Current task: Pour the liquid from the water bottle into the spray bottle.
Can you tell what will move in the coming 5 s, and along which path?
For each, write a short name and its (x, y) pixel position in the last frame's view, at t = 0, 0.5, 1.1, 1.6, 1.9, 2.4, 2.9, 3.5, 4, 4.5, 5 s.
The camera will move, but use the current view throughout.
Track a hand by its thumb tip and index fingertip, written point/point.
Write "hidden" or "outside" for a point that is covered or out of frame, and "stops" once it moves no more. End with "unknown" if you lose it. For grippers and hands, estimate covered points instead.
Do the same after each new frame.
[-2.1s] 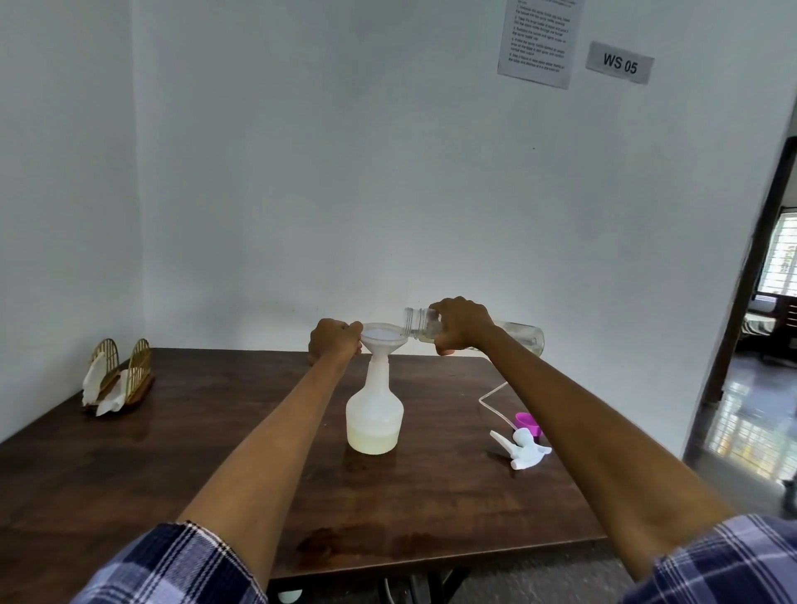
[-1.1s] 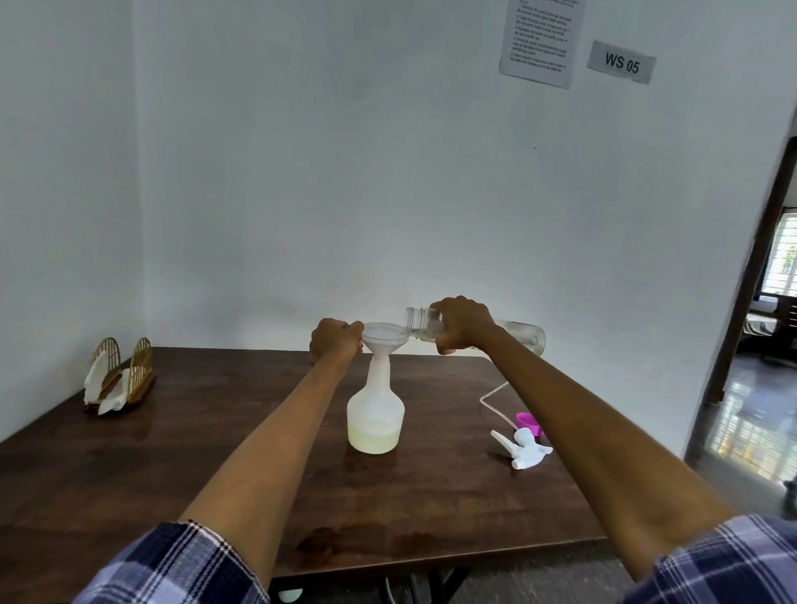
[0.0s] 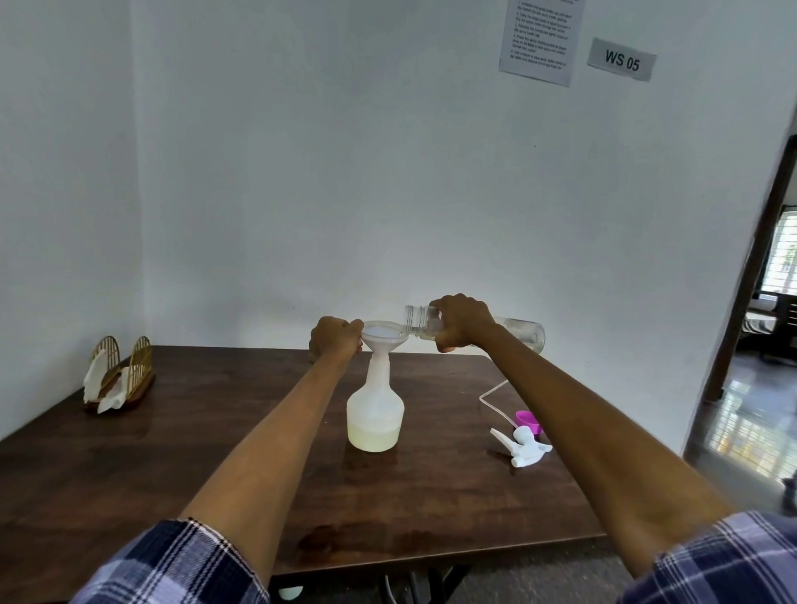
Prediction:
clear plastic water bottle: (477, 329) (477, 329) (478, 329) (478, 329) (477, 328) (478, 329) (476, 329) (475, 328) (476, 327) (477, 327) (462, 378)
right hand: (450, 343)/(439, 322) (450, 343)/(441, 324) (450, 342)/(440, 323) (450, 342)/(440, 323) (450, 341)/(439, 322) (452, 343)/(442, 325) (452, 341)/(442, 325) (451, 340)/(439, 324) (451, 340)/(439, 322) (452, 341)/(443, 323) (425, 370)/(434, 351)

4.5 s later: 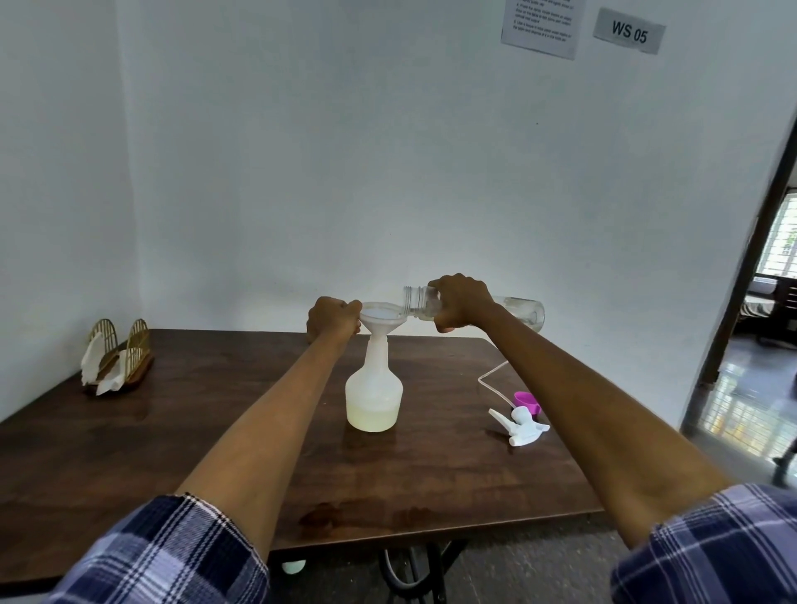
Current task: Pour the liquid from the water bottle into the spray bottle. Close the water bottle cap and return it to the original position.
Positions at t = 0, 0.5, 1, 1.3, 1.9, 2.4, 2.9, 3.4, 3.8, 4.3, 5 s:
clear plastic water bottle: (476, 308) (461, 359) (433, 374) (433, 362) (456, 342) (471, 315) (472, 308) (475, 303) (473, 313) (431, 368) (315, 389)
left hand: (352, 309)/(356, 324) (354, 307)/(360, 322) (350, 295)/(359, 326) (356, 306)/(359, 331) (354, 318)/(361, 328) (354, 314)/(359, 324) (354, 312)/(359, 323) (354, 313)/(358, 323) (353, 313)/(358, 324) (357, 288)/(360, 327) (290, 397)/(300, 376)
right hand: (451, 322)/(441, 304) (424, 351)/(433, 332) (405, 342)/(419, 352) (408, 338)/(420, 344) (423, 340)/(431, 321) (440, 316)/(436, 300) (441, 311)/(434, 294) (442, 308)/(435, 290) (441, 314)/(435, 297) (414, 352)/(420, 352) (293, 369)/(307, 360)

